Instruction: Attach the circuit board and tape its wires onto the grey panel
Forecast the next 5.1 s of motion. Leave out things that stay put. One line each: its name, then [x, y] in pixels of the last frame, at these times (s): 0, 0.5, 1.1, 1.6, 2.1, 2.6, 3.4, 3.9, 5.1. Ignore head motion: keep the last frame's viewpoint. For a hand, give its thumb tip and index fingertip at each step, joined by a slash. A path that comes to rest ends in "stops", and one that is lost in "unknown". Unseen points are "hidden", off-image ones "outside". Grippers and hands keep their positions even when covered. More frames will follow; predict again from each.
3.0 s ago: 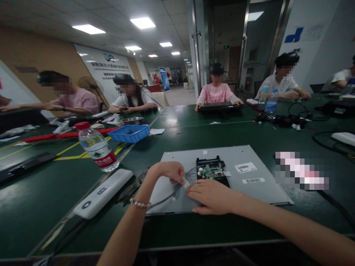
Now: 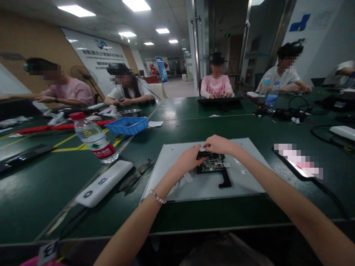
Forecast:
long white tape strip: [188, 177] [188, 177] [188, 177] [187, 172] [181, 161] stops
short white tape piece: [226, 165] [227, 164] [239, 156] [238, 154] [239, 159] stops
left hand: [204, 159]/[203, 150] [205, 159]/[203, 147] [200, 150]/[197, 145] [180, 164]/[182, 165] [178, 150]/[180, 149] [202, 157]/[203, 147] [203, 156]/[203, 146] [204, 158]/[204, 148] [205, 158]/[204, 146]
right hand: [207, 149]/[205, 150] [232, 163]/[229, 162] [242, 155]/[240, 157] [238, 150]/[237, 151] [228, 147]/[226, 146] [205, 150]/[204, 151] [212, 147]/[209, 145] [208, 147]/[207, 147] [214, 148]/[208, 147]

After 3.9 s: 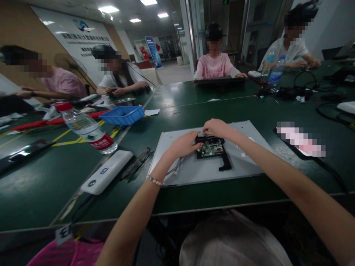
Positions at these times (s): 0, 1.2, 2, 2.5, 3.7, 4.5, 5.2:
short white tape piece: [238, 143] [238, 143] [239, 141] [237, 142] [228, 144] [225, 145] hidden
left hand: [202, 144]/[202, 133] [202, 144]/[201, 132] [205, 143]/[207, 133] [207, 143]/[209, 134] [219, 150]/[224, 143] [221, 156]/[227, 146] [222, 156]/[226, 149]
right hand: [206, 132]/[204, 133] [211, 133]/[206, 132] [243, 141]/[240, 140] [238, 141]/[235, 138] [231, 143]/[222, 137] [229, 146]/[219, 133] [227, 148]/[221, 136]

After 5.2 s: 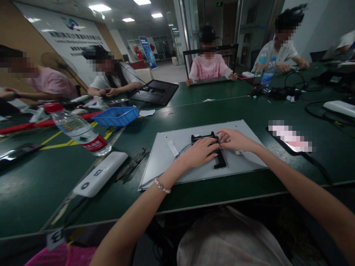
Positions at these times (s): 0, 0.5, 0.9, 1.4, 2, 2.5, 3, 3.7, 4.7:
short white tape piece: hidden hidden [220, 146] [220, 146] [228, 142] [234, 139] [235, 138] [232, 139] [222, 146]
left hand: [217, 155]/[220, 148] [217, 155]/[221, 147] [201, 139]/[203, 131] [185, 130]/[187, 129] [195, 137]/[197, 133] [198, 135]/[198, 135] [195, 127]/[195, 128] [210, 140]/[214, 137] [218, 149]/[223, 149]
right hand: [221, 147]/[216, 135] [222, 148]/[217, 141] [223, 147]/[218, 142] [223, 148]/[218, 143] [232, 141]/[229, 141] [239, 136]/[237, 136] [238, 138]/[236, 136] [236, 137]/[233, 138] [224, 146]/[216, 138]

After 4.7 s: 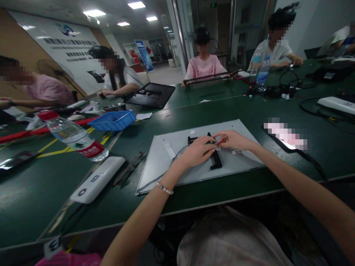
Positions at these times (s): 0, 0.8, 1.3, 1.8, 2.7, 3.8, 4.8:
long white tape strip: [170, 151] [170, 151] [170, 151] hidden hidden [170, 153] [174, 158]
left hand: [214, 150]/[219, 150] [209, 151]/[218, 151] [209, 151]/[218, 150] [182, 133]/[188, 131] [183, 137]/[190, 131] [169, 145]/[169, 144] [172, 146]/[172, 147]
right hand: [220, 147]/[212, 139] [220, 149]/[214, 141] [216, 132]/[211, 131] [192, 134]/[191, 132] [195, 138]/[194, 140] [197, 138]/[196, 137] [187, 174]/[180, 166]

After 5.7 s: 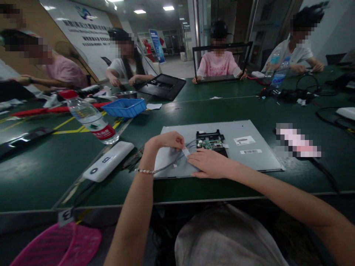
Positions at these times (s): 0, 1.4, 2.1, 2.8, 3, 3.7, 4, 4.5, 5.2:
long white tape strip: [186, 152] [187, 153] [186, 151] [179, 143] stops
short white tape piece: [225, 146] [225, 146] [226, 144] [227, 146] [228, 147] [234, 143] stops
left hand: [184, 149]/[182, 150] [184, 149]/[181, 149] [184, 142]/[185, 140] [178, 136]/[180, 137] [179, 133]/[182, 131] [204, 140]/[200, 131] stops
right hand: [192, 176]/[189, 165] [193, 174]/[194, 168] [230, 140]/[226, 141] [230, 145]/[227, 143] [229, 148]/[226, 147] [220, 130]/[218, 128] [204, 134]/[202, 131] [209, 126]/[207, 127] [211, 128]/[209, 130]

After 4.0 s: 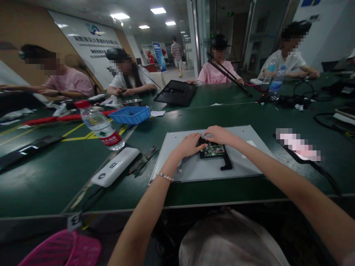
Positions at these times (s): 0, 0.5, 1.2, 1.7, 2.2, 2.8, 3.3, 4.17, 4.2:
short white tape piece: [236, 147] [236, 147] [236, 147] hidden hidden [236, 144] [233, 146] [229, 149] [229, 149]
left hand: [206, 145]/[204, 136] [206, 146]/[203, 136] [206, 145]/[203, 135] [207, 145]/[204, 136] [206, 145]/[204, 136] [208, 144]/[206, 131] [210, 144]/[210, 134] [224, 151]/[228, 149] [223, 152]/[228, 150]
right hand: [207, 139]/[204, 136] [211, 131]/[209, 133] [213, 133]/[212, 135] [209, 138]/[206, 139] [210, 137]/[207, 138] [236, 145]/[236, 141] [236, 146]/[234, 146] [228, 149]/[227, 148] [229, 149]/[227, 148]

